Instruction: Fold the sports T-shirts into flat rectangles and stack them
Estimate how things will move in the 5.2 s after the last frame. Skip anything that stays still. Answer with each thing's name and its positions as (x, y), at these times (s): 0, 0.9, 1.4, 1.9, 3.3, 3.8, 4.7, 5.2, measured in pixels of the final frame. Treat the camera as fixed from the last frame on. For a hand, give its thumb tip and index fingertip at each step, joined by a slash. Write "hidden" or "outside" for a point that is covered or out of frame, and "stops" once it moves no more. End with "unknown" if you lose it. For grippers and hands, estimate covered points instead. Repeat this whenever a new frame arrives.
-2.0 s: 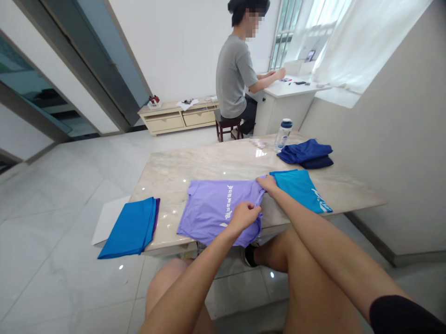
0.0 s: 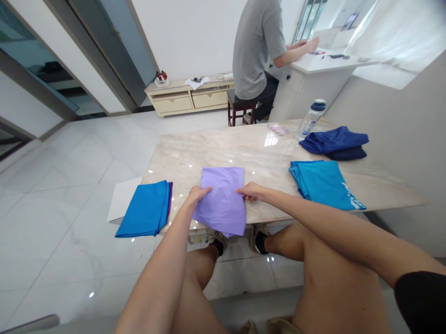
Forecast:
lavender T-shirt: (222, 199) (250, 166) (247, 195) (246, 195) (335, 163) (316, 180) stops
left hand: (213, 188)/(208, 190) (229, 155)/(215, 160) (209, 178)/(204, 181) (210, 177)/(209, 180) (228, 177)/(223, 179) (256, 176)/(250, 175) (255, 295)/(238, 260) (241, 289)/(231, 256)
right hand: (234, 192)/(241, 193) (298, 130)/(289, 139) (270, 167)/(268, 167) (255, 189)/(263, 187) (377, 178)/(373, 182) (335, 229)/(331, 224) (316, 332)/(350, 317) (279, 266)/(278, 235)

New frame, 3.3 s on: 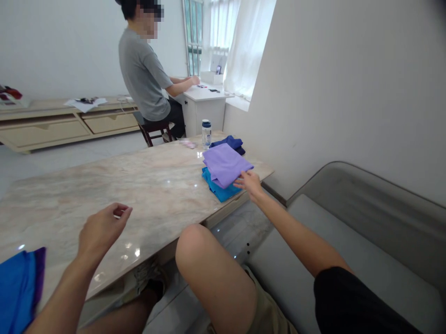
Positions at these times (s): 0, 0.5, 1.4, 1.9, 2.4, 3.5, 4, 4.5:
lavender T-shirt: (226, 164) (223, 180) stops
bright blue T-shirt with chest logos: (15, 292) (15, 292) (15, 292) (15, 292) (15, 292) (15, 292) outside outside
left hand: (129, 208)/(126, 212) (148, 197)/(147, 198) (154, 322)/(124, 300) (142, 329)/(119, 300) (147, 266)/(159, 279) outside outside outside
right hand: (240, 169)/(240, 172) (233, 212)/(232, 209) (218, 307)/(219, 276) (187, 271)/(183, 243) (167, 253)/(174, 258) unknown

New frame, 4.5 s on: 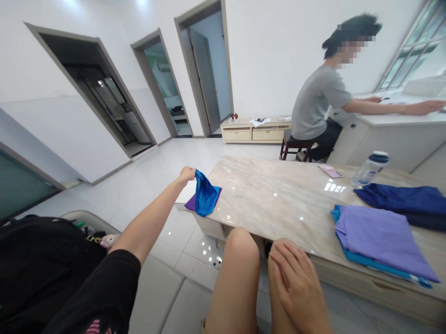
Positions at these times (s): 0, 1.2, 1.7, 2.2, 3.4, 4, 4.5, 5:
bright blue T-shirt with chest logos: (204, 194) (264, 179) (276, 183) (292, 169) (262, 199) (265, 204) (266, 207) (269, 210)
left hand: (199, 171)/(200, 173) (197, 138)/(199, 136) (192, 128)/(191, 132) (269, 190)/(264, 193) (229, 213)/(228, 217) (240, 203)/(241, 204) (241, 206)/(240, 199) (230, 229)/(231, 228)
right hand: (276, 263)/(268, 252) (367, 138)/(359, 135) (439, 124)/(422, 116) (284, 80)/(275, 78) (295, 244)/(295, 246) (281, 208)/(278, 201) (283, 221)/(285, 211) (307, 250)/(306, 256)

